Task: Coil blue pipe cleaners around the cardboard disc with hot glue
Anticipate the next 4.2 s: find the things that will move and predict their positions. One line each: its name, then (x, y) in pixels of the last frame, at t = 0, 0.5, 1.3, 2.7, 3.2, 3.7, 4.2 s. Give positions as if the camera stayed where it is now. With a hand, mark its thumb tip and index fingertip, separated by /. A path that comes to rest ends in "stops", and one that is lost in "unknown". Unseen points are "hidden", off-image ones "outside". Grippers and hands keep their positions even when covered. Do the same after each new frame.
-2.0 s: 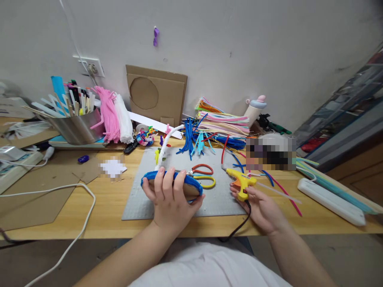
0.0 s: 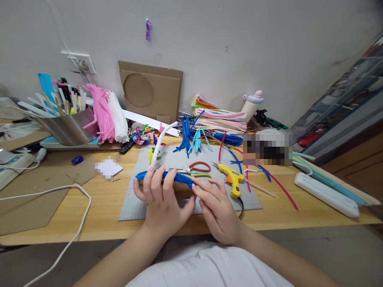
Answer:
cardboard disc with blue rim and white stem: (167, 180) (164, 188) (163, 190) (166, 191) (163, 189) (166, 187) (166, 187)
left hand: (190, 191)/(174, 171) (180, 195)/(169, 180) (179, 192)/(167, 183) (173, 191)/(160, 182) (167, 188)/(153, 179) (168, 184)/(155, 175) (169, 183)/(156, 175)
right hand: (203, 202)/(189, 189) (199, 215)/(185, 200) (200, 215)/(185, 202) (182, 199)/(179, 187) (209, 198)/(201, 190) (185, 230)/(183, 197) (190, 223)/(185, 197)

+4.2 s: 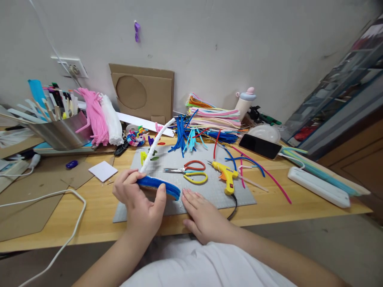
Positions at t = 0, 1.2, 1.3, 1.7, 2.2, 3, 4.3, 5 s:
left hand: (160, 184)/(146, 177) (164, 182)/(149, 173) (163, 182)/(149, 173) (163, 181)/(150, 172) (164, 181)/(151, 172) (165, 189)/(147, 176) (162, 190)/(147, 180) (154, 197)/(157, 185)
right hand: (185, 222)/(180, 197) (195, 194)/(194, 185) (196, 193)/(197, 187) (200, 185)/(196, 183) (184, 189)/(178, 177) (166, 190)/(161, 186) (169, 199)/(162, 184) (191, 192)/(174, 177)

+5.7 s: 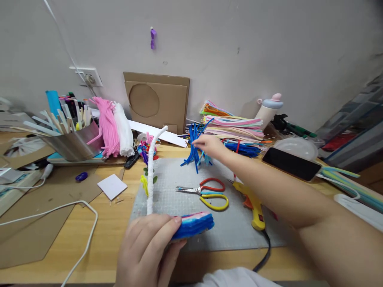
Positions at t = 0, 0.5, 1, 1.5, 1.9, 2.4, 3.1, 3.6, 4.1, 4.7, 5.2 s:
cardboard disc with blue rim and white stem: (184, 227) (180, 222) (184, 215) (188, 219) (188, 215) (190, 218) (193, 219) (192, 218) (190, 218) stops
yellow hot glue gun: (253, 199) (253, 199) (253, 199) (253, 199) (251, 197) (301, 208) (266, 230) (260, 228) (264, 226) (267, 233) (287, 206)
long blue pipe cleaner: (201, 133) (244, 78) (198, 122) outside (136, 285) (146, 286) outside outside (150, 286) outside outside
left hand: (171, 234)/(177, 222) (176, 228)/(179, 196) (179, 218)/(187, 203) (170, 235)/(190, 209) (161, 235)/(182, 206) (160, 239)/(183, 211) (165, 241)/(188, 215) (165, 243)/(186, 214) (161, 241)/(182, 214) (163, 242)/(184, 214) (160, 242)/(180, 215)
right hand: (196, 144)/(194, 146) (286, 79)/(294, 76) (226, 195)/(222, 198) (247, 206)/(248, 225) (247, 204)/(261, 213) (305, 215)/(283, 225) (264, 238)/(248, 245) (256, 234)/(248, 246) (258, 232)/(251, 242) (255, 237)/(252, 241) (275, 212)/(267, 218)

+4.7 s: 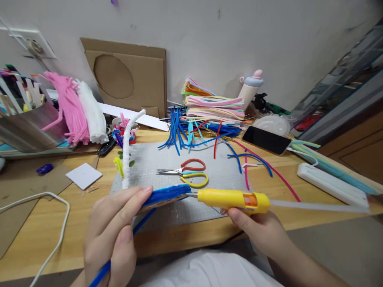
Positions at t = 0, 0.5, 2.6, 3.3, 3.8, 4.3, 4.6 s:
cardboard disc with blue rim and white stem: (158, 197) (157, 197) (145, 218) (150, 220) (151, 220) (153, 221) (154, 222)
yellow hot glue gun: (235, 201) (255, 176) (228, 174) stops
long blue pipe cleaner: (104, 270) (100, 271) (111, 284) (105, 271) (108, 272) (110, 272) (109, 275)
left hand: (127, 223)/(148, 193) (123, 224)/(144, 194) (130, 261)/(118, 263) (136, 243)/(134, 250) (135, 243)/(138, 248) (139, 242)/(141, 247) (139, 240)/(144, 244)
right hand: (224, 207)/(223, 211) (245, 182)/(239, 189) (172, 223)/(154, 214) (174, 226)/(155, 218) (174, 226)/(154, 215) (166, 233)/(153, 219) (166, 229)/(153, 219)

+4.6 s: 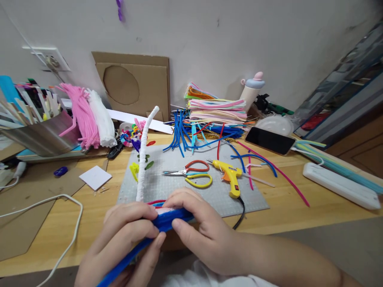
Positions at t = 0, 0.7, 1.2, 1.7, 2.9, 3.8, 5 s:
cardboard disc with blue rim and white stem: (164, 217) (163, 217) (159, 218) (159, 217) (160, 206) stops
long blue pipe cleaner: (127, 261) (133, 263) (126, 265) (125, 264) (111, 263) (118, 266) (114, 268)
left hand: (151, 233)/(156, 236) (165, 223)/(166, 212) (162, 220)/(163, 208) (162, 219)/(162, 207) (158, 208)/(156, 198) stops
right hand: (175, 223)/(163, 214) (175, 222)/(166, 214) (181, 212)/(164, 213) (179, 216)/(164, 212) (200, 179)/(193, 169) (174, 215)/(165, 204) (199, 215)/(186, 219)

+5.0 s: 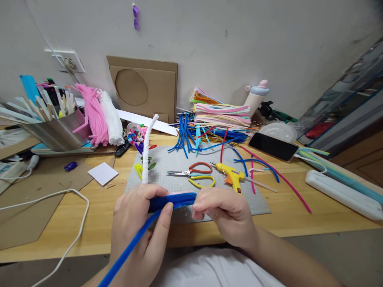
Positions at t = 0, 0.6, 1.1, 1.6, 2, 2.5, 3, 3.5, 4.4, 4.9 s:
cardboard disc with blue rim and white stem: (167, 202) (168, 202) (170, 203) (168, 206) (167, 207) (164, 206) (169, 197) (167, 200) (166, 200) (176, 205)
yellow hot glue gun: (233, 175) (233, 175) (233, 175) (233, 175) (233, 175) (233, 175) (233, 175) (233, 175) (232, 177) (247, 175)
long blue pipe cleaner: (127, 252) (129, 252) (134, 249) (133, 255) (129, 260) (102, 257) (68, 252) (90, 250) (110, 247) (140, 260)
left hand: (165, 204)/(166, 195) (164, 205)/(167, 197) (166, 207)/(167, 197) (168, 208)/(168, 201) (170, 207)/(167, 201) (168, 214)/(151, 197) (165, 199)/(160, 189) (178, 201)/(142, 183) (183, 199)/(145, 186) (199, 206)/(164, 188)
right hand: (205, 210)/(194, 212) (207, 176)/(209, 191) (185, 205)/(177, 194) (179, 205)/(172, 201) (179, 207)/(172, 203) (181, 203)/(174, 199) (188, 201)/(180, 195) (189, 204)/(179, 197) (228, 182)/(242, 192) (249, 184)/(242, 181)

